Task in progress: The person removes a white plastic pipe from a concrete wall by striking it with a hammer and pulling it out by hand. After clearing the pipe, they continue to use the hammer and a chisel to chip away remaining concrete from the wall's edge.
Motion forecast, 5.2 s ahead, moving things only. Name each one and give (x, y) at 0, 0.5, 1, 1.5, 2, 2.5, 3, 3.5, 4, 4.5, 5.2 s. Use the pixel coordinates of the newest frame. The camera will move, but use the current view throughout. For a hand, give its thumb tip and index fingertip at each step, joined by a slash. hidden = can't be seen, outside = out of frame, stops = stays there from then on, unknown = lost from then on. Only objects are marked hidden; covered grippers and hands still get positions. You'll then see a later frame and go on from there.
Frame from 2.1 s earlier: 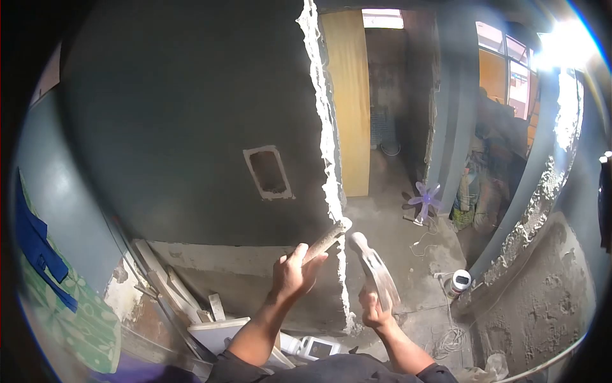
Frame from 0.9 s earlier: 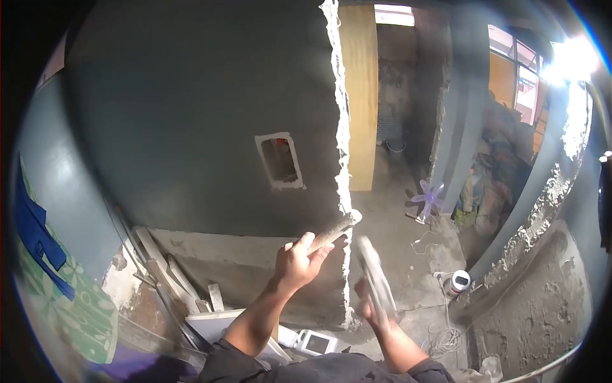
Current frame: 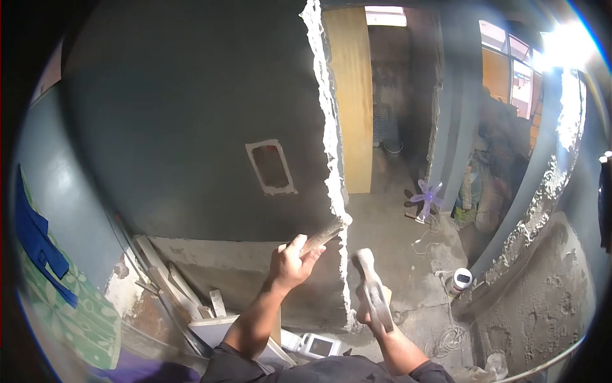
claw hammer with wooden handle: (374, 292) (361, 284) (360, 301) (388, 336) (386, 306) (379, 310) (356, 267) (367, 267) (405, 267) (398, 248) (410, 277)
metal chisel: (322, 237) (322, 235) (322, 235) (321, 234) (319, 233) (323, 232) (322, 233) (321, 229) (329, 225) (347, 223) (362, 228)
left hand: (322, 247)/(310, 245) (322, 245)/(308, 244) (321, 246)/(308, 244) (321, 244)/(310, 241) (318, 243)/(308, 239) (321, 244)/(308, 242) (322, 245)/(309, 241) (317, 240)/(306, 238) (325, 239)/(318, 238) (340, 241)/(333, 240) (366, 245)/(348, 241)
right hand: (353, 293)/(363, 292) (346, 295)/(355, 294) (347, 302)/(355, 300) (358, 307)/(365, 308) (359, 306)/(363, 286) (352, 291)/(362, 293) (352, 282)/(360, 280) (356, 281)/(360, 278) (386, 283)/(374, 281) (391, 259)/(384, 270) (417, 291)/(421, 290)

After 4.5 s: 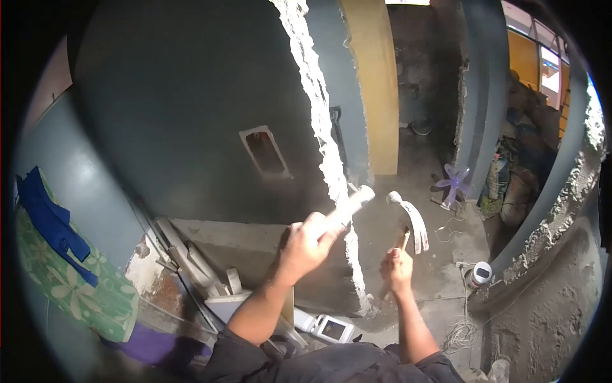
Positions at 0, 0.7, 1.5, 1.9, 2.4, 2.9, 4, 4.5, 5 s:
claw hammer with wooden handle: (404, 239) (420, 270) (400, 175) (486, 168) (485, 159) (435, 150) (444, 179) (418, 169) (458, 150)
metal chisel: (344, 211) (357, 217) (327, 181) (330, 186) (333, 183) (331, 181) (322, 184) (330, 180) (337, 161)
left hand: (335, 229)/(329, 227) (359, 236)/(340, 230) (322, 194)/(301, 214) (324, 201)/(311, 211) (328, 202)/(315, 210) (325, 197)/(310, 210) (314, 199)/(299, 211) (324, 195)/(306, 210) (329, 176)/(309, 192)
right hand: (395, 251)/(389, 261) (426, 285)/(431, 285) (410, 202)/(424, 201) (472, 192)/(458, 194) (467, 179)/(455, 182) (428, 183)/(436, 181) (419, 224)/(423, 216) (413, 211)/(420, 207) (451, 178)/(449, 182)

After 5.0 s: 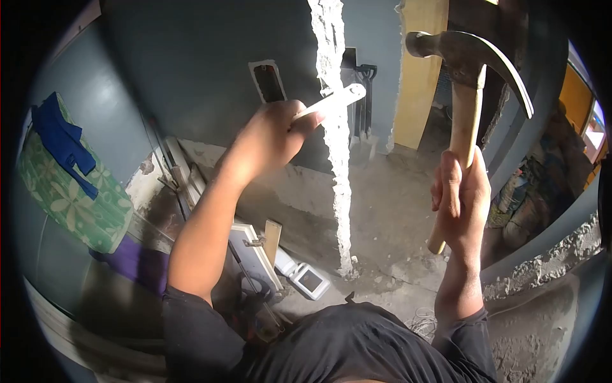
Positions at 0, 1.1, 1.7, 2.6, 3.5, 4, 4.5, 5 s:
claw hammer with wooden handle: (465, 129) (424, 124) (459, 175) (364, 177) (418, 245) (424, 243) (424, 219) (410, 159)
metal chisel: (330, 103) (336, 109) (343, 118) (337, 116) (357, 195) (361, 196) (340, 146) (336, 132)
left hand: (317, 116)/(296, 129) (327, 118)/(304, 134) (341, 142)/(333, 152) (329, 145)/(320, 154) (347, 211)/(333, 207) (353, 206)/(340, 205) (337, 166)/(325, 171) (335, 157)/(331, 171)
right hand: (448, 156)/(445, 160) (422, 147)/(432, 158) (448, 194)/(447, 202) (358, 177)/(341, 189) (412, 246)/(410, 254) (418, 243)/(416, 253) (416, 229)/(414, 238) (386, 188)/(405, 186)

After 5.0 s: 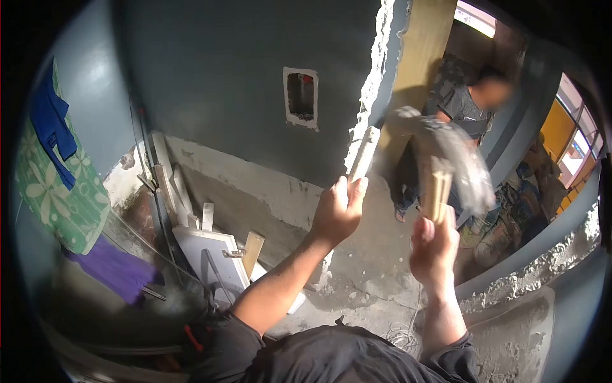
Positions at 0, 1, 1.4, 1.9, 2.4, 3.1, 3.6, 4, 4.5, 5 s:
claw hammer with wooden handle: (437, 191) (404, 179) (499, 150) (507, 164) (508, 181) (411, 185) (402, 186) (495, 225) (457, 234) (412, 197)
metal chisel: (363, 156) (360, 159) (363, 162) (362, 158) (361, 157) (365, 164) (360, 172) (381, 215) (372, 168) (371, 166)
left hand: (363, 180)/(352, 193) (360, 175)/(351, 193) (360, 173)/(357, 191) (360, 174)/(355, 190) (364, 181)/(348, 192) (371, 183)/(353, 195) (359, 185)/(344, 196) (377, 234)/(366, 235) (372, 191)/(360, 193) (371, 190)/(361, 192)
right hand: (417, 215)/(428, 213) (406, 206)/(417, 205) (475, 200)/(486, 202) (482, 207)/(492, 205) (477, 212)/(484, 206) (410, 208)/(421, 214) (407, 213)/(416, 216) (484, 244)/(476, 247) (448, 251)/(440, 253) (404, 213)/(404, 214)

